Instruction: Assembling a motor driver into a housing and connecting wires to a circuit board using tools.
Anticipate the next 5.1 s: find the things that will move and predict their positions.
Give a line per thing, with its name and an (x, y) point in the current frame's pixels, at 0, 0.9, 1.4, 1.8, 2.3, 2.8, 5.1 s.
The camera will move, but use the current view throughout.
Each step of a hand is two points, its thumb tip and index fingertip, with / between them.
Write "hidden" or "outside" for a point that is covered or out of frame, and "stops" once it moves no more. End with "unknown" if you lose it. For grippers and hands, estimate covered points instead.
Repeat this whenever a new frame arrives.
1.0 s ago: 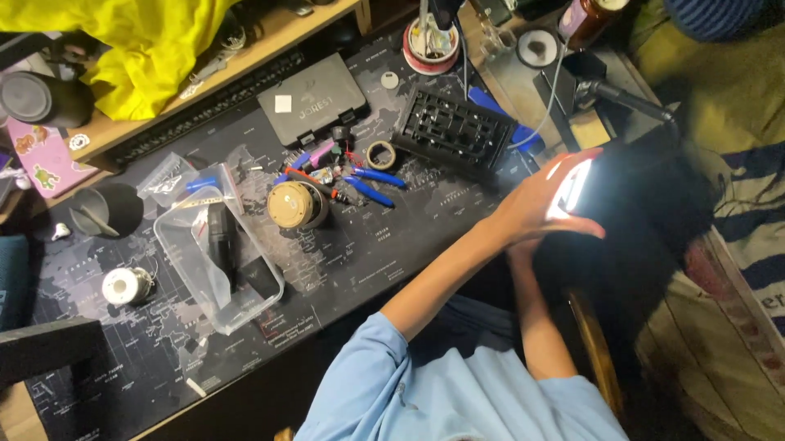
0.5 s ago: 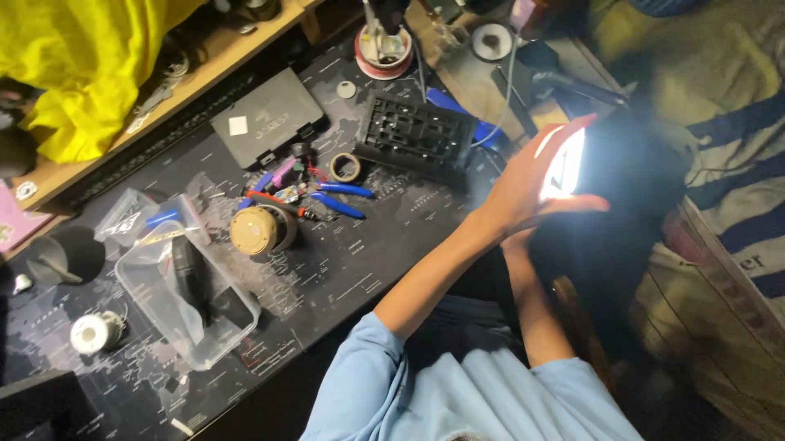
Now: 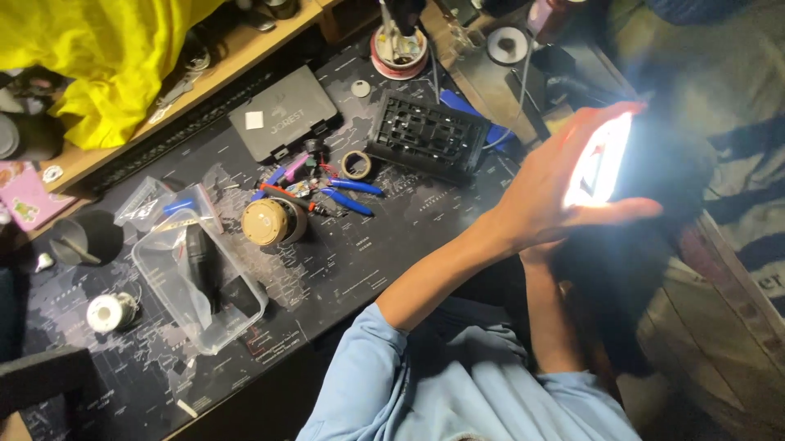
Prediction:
LED ring desk lamp: (600, 163) (605, 123) (587, 135) (587, 133) (596, 136) (586, 134) hidden
left hand: (651, 213)/(640, 112) (591, 161)/(645, 149) (601, 165)/(628, 156) (597, 185)/(607, 161) (597, 155)/(584, 170) (589, 157)/(584, 168) (275, 252)/(260, 201)

